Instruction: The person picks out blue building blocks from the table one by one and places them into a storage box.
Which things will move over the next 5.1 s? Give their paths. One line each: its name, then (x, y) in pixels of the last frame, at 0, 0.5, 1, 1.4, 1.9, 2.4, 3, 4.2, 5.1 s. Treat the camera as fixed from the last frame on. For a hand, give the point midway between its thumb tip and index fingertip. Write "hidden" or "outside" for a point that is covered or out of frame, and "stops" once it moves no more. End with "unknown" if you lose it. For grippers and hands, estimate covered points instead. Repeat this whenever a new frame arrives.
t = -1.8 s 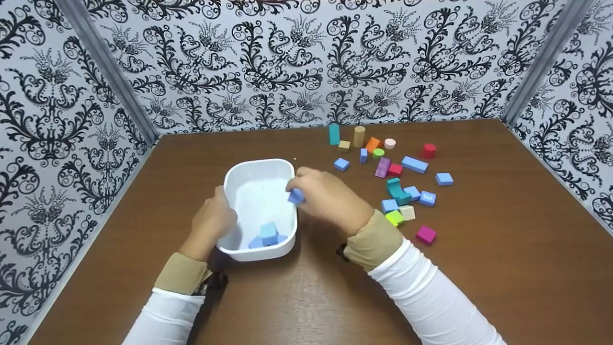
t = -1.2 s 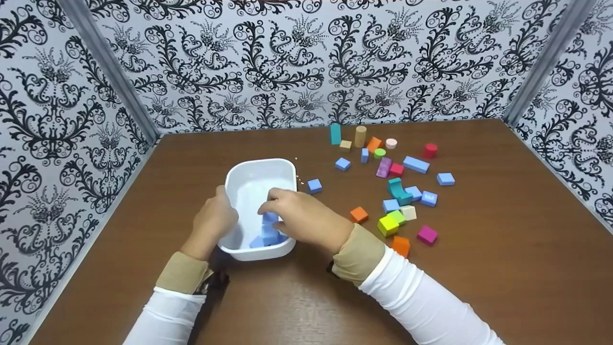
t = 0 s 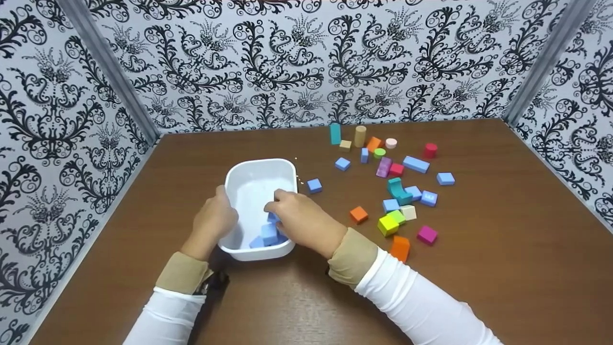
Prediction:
blue square block: (391, 205) (391, 205) (391, 205) (391, 205) (391, 205) (391, 205) (391, 205) (379, 207) (345, 184)
right hand: (272, 220) (271, 224) (270, 225) (270, 222) (323, 195) (390, 194) (398, 202) (381, 212) (341, 189)

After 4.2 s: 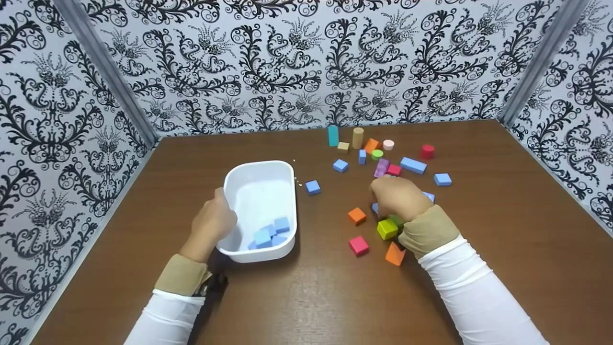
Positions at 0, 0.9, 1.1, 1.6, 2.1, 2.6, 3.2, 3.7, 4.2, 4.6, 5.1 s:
blue square block: (376, 208) (342, 185) (321, 192) (278, 208) (280, 219) (280, 221) (280, 221) (280, 227) stops
right hand: (379, 213) (338, 190) (316, 196) (274, 213) (275, 224) (274, 227) (274, 227) (274, 228) (290, 199) (341, 168) (411, 169)

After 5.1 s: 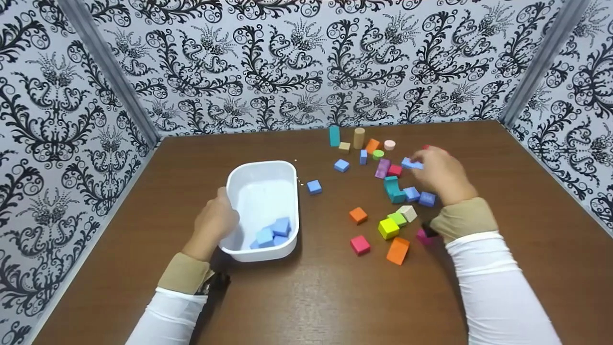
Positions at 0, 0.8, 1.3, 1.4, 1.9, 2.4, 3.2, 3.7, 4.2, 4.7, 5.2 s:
blue cube with white letter: (427, 199) (427, 199) (424, 201) (424, 201) (412, 196) (410, 192) (376, 180) (324, 198) (274, 212) (279, 223) (279, 223)
blue square block: (412, 194) (407, 195) (404, 196) stops
right hand: (412, 169) (415, 194) (426, 204) (428, 204) (414, 202) (409, 196) (373, 183) (319, 202) (269, 218) (273, 227) (273, 228)

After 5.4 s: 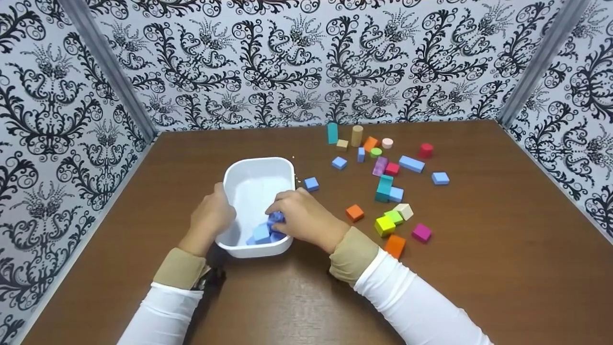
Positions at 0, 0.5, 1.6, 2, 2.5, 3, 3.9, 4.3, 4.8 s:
blue square block: (396, 194) (396, 194) (396, 194) (396, 194) (396, 194) (395, 193) (383, 192) (375, 189) (362, 184)
teal arch block: (383, 188) (383, 188) (383, 188) (383, 188) (383, 188) (383, 187) (368, 188) stops
right hand: (269, 224) (269, 224) (302, 181) (369, 166) (398, 191) (391, 195) (377, 197) (368, 194) (354, 191)

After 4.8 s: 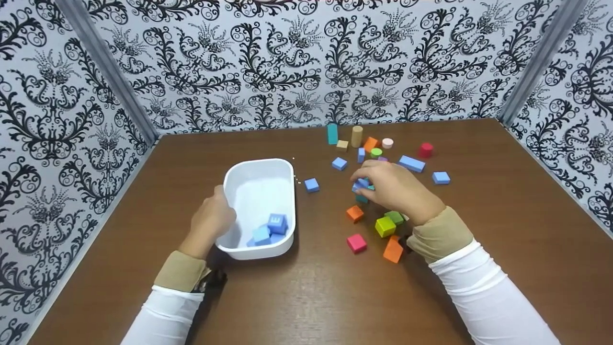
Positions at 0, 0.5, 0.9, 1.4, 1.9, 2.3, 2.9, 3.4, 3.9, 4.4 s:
blue square block: (361, 185) (328, 190) (297, 201) (282, 210) (270, 228) (272, 228) (274, 225) (272, 228) (273, 230) (274, 233)
right hand: (354, 191) (322, 196) (290, 207) (276, 218) (264, 234) (266, 233) (268, 231) (266, 236) (265, 240) (267, 235)

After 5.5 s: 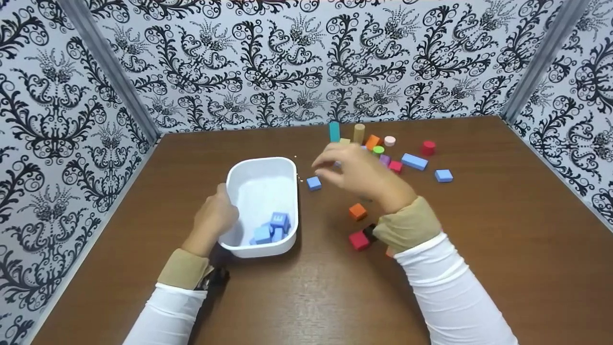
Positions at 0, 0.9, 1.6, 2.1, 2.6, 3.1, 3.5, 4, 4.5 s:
blue square block: (443, 175) (443, 175) (438, 175) (436, 177) (432, 166) (398, 162) (375, 164) (340, 172) (300, 185)
right hand: (317, 173) (433, 158) (436, 179) (439, 183) (434, 170) (395, 167) (371, 168) (337, 176) (295, 191)

